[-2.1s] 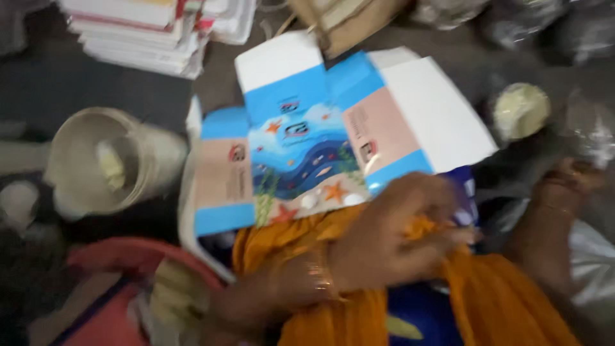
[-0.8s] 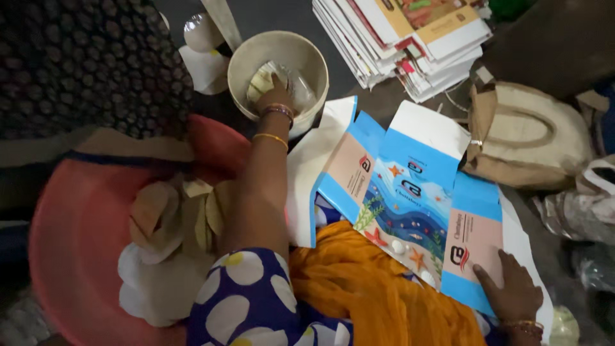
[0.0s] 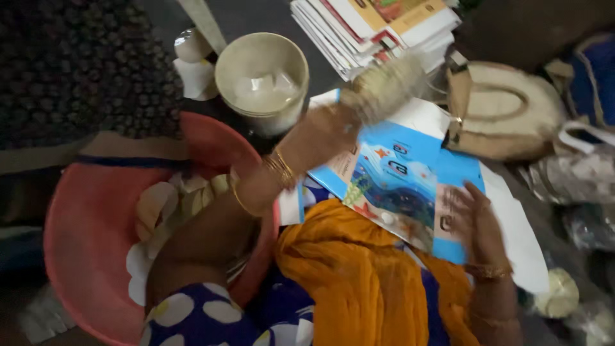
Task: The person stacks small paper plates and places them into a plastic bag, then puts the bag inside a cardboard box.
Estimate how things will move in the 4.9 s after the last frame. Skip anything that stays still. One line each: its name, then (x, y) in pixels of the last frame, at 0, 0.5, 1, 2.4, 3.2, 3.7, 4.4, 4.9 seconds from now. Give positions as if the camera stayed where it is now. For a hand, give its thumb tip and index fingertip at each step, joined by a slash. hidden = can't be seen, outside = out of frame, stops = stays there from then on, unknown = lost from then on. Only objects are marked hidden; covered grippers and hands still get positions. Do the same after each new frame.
stack of leaf-print paper plates: (386, 86) (433, 203) (421, 214) (421, 224) (436, 224) (449, 219) (424, 223) (445, 223)
left hand: (348, 142)/(353, 130) (416, 225)/(404, 158) (406, 212)/(392, 173) (430, 223)/(419, 190) (414, 222)/(422, 198) (424, 217)/(434, 194) (416, 208)/(405, 192) (321, 109)/(315, 102)
right hand: (483, 200)/(459, 187) (453, 217)/(451, 196) (458, 237)/(455, 197) (427, 226)/(428, 207) (435, 225)/(447, 209) (446, 221)/(461, 209) (436, 217)/(433, 206) (453, 213)/(452, 203)

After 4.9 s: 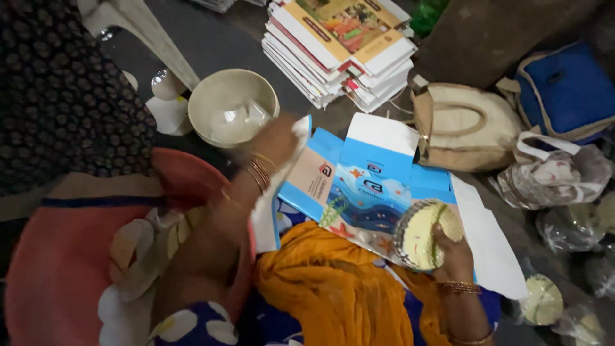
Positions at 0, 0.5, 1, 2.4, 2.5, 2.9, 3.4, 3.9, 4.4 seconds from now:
stack of leaf-print paper plates: (428, 235) (391, 237) (388, 239) (396, 248) (418, 238) (403, 252) (403, 266) (389, 259) (387, 235)
clear plastic bag: hidden (246, 123) (246, 116) (409, 198) (401, 198) (397, 205) (403, 191) (402, 196) (402, 200)
left hand: (302, 133)/(296, 126) (262, 136)/(254, 136) (239, 85)/(241, 84) (390, 206)/(380, 174) (378, 194)/(371, 173) (375, 184)/(382, 164) (373, 201)/(397, 177) (390, 222)/(417, 214) (367, 221)/(389, 200)
right hand: (434, 225)/(434, 216) (404, 228)/(394, 228) (401, 232)/(390, 231) (410, 235)/(404, 222) (427, 232)/(418, 219) (417, 231)/(412, 214) (404, 239)/(403, 210) (390, 237)/(392, 208) (399, 223)/(400, 207)

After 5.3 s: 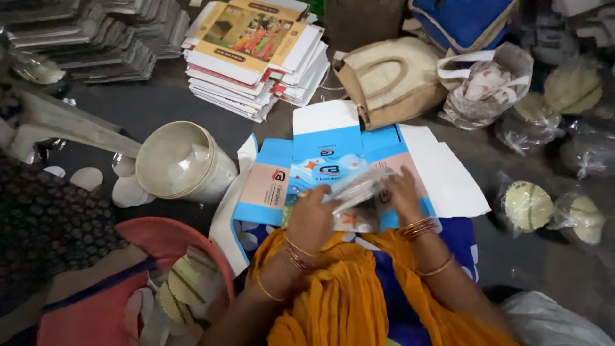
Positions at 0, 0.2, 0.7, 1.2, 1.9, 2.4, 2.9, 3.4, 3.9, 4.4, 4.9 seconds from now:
stack of leaf-print paper plates: (357, 189) (355, 186) (353, 196) (339, 194) (328, 204) (322, 244) (338, 214) (346, 207) (352, 214) (337, 219) (330, 207)
clear plastic bag: (361, 187) (361, 184) (361, 190) (352, 189) (333, 204) (340, 234) (346, 208) (348, 207) (349, 222) (340, 217) (332, 212)
left hand: (334, 208)/(344, 202) (320, 215)/(327, 215) (332, 217)/(328, 209) (320, 224)/(313, 213) (364, 242)/(368, 234) (345, 222)/(364, 184) (314, 152)/(327, 165) (385, 255)/(385, 251) (337, 199)/(343, 204) (344, 225)/(345, 211) (334, 229)/(328, 217)
right hand: (389, 179)/(395, 171) (391, 165)/(390, 165) (386, 166)/(400, 156) (393, 157)/(394, 148) (374, 189)/(350, 186) (354, 262)/(352, 258) (354, 227)/(352, 247) (386, 190)/(373, 201) (351, 219)/(341, 225) (359, 227)/(355, 220) (350, 238)/(349, 235)

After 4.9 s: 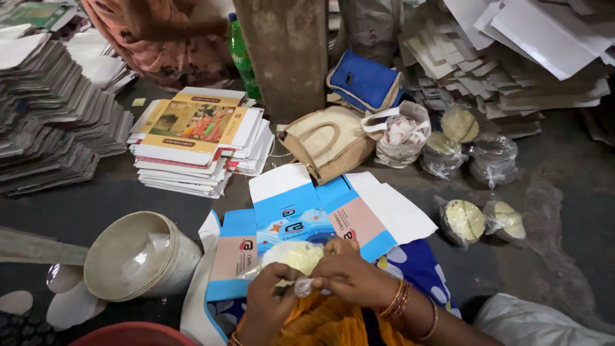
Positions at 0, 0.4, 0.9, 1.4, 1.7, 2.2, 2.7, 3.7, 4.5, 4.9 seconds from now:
stack of leaf-print paper plates: (292, 261) (282, 269) (281, 256) (293, 261) (295, 256) (308, 262) (307, 276) (315, 304) (315, 297) (316, 295)
clear plastic bag: (295, 266) (287, 270) (281, 258) (295, 260) (297, 258) (311, 261) (306, 272) (315, 296) (315, 295) (315, 291)
left hand: (300, 283)/(292, 273) (308, 285)/(298, 269) (303, 274)/(301, 265) (302, 272)/(296, 263) (317, 277)/(313, 269) (326, 292)/(325, 288) (283, 264)/(283, 258) (310, 272)/(302, 251) (312, 278)/(307, 267) (312, 273)/(306, 270)
right hand: (316, 286)/(314, 284) (324, 277)/(322, 278) (315, 271)/(315, 268) (316, 262)/(317, 259) (326, 253)/(321, 266) (327, 239)/(328, 240) (323, 281)/(334, 287) (319, 266)/(319, 272) (314, 270)/(317, 265) (317, 264)/(315, 263)

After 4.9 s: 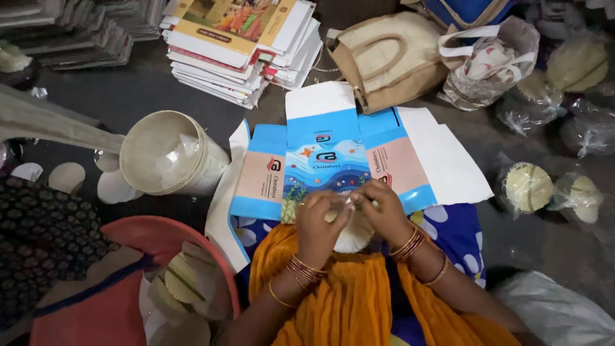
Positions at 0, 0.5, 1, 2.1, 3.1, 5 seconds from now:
stack of leaf-print paper plates: (351, 231) (343, 228) (349, 222) (543, 246) (537, 230) (537, 230)
clear plastic bag: (350, 226) (344, 224) (349, 219) (541, 245) (536, 231) (536, 231)
left hand: (349, 207)/(343, 202) (344, 210)/(343, 202) (357, 238)/(351, 236) (321, 215)/(322, 208) (325, 213)/(323, 208) (262, 181)/(253, 164)
right hand: (356, 198)/(354, 196) (350, 198)/(347, 210) (358, 185)/(362, 189) (612, 225)/(610, 229) (529, 196)/(579, 201) (389, 217)/(392, 197)

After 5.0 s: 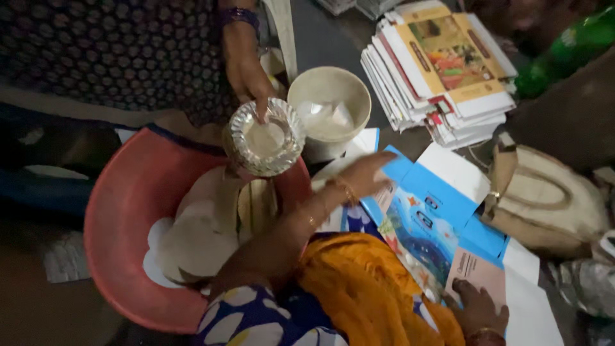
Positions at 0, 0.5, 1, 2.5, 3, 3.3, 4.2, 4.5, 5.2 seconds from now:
stack of silver foil paper plates: (265, 136) (274, 129) (444, 269) (455, 257) (481, 293) (461, 297) (420, 277) (424, 278) (440, 285)
clear plastic bag: hidden hidden hidden (330, 96) (552, 149) (504, 246) (462, 241) (440, 233) (453, 229)
left hand: (380, 183)/(383, 164) (274, 153)/(256, 136) (424, 279)/(416, 231) (331, 71)/(332, 67) (466, 166)/(487, 163) (472, 247)/(500, 255) (438, 226)/(453, 225) (431, 207)/(429, 198) (415, 222)/(449, 198)
right hand: (443, 297)/(456, 283) (444, 280)/(451, 270) (465, 266)/(466, 250) (472, 264)/(452, 246) (519, 285)/(495, 269) (499, 306)/(490, 263) (450, 273)/(444, 257) (450, 274)/(443, 262) (469, 276)/(454, 254)

